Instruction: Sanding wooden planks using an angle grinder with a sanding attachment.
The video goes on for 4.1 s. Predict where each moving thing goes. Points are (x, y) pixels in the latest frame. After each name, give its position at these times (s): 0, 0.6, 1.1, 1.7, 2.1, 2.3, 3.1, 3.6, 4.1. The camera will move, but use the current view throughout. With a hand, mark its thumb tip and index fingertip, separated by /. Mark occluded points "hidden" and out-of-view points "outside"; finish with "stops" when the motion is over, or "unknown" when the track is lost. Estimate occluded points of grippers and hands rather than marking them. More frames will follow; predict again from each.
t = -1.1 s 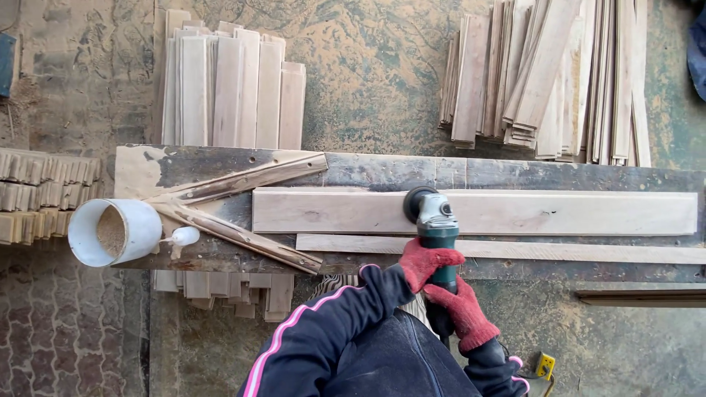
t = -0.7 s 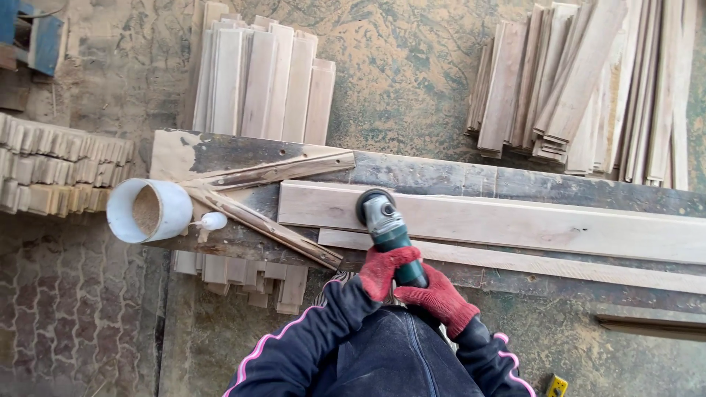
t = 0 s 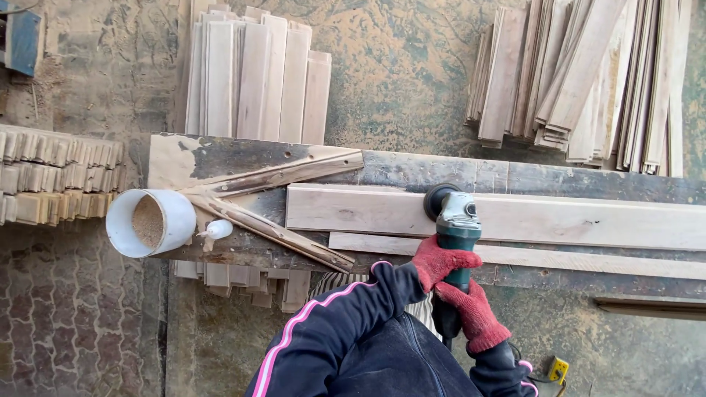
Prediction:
green and silver angle grinder: (457, 237) (387, 251) (388, 252) (466, 247) (545, 261) (527, 261) (349, 252) (473, 238) (678, 378)
left hand: (470, 263)/(464, 248) (408, 275)/(409, 264) (409, 275)/(407, 266) (489, 271)/(480, 258) (577, 289)/(562, 273) (556, 288)/(544, 274) (374, 260)/(373, 255) (488, 244)/(482, 245) outside
right hand: (442, 290)/(441, 283) (391, 309)/(394, 293) (386, 311)/(390, 294) (459, 298)/(462, 288) (532, 309)/(527, 306) (516, 311)/(511, 305) (354, 311)/(366, 296) (456, 275)/(459, 271) outside/(613, 368)

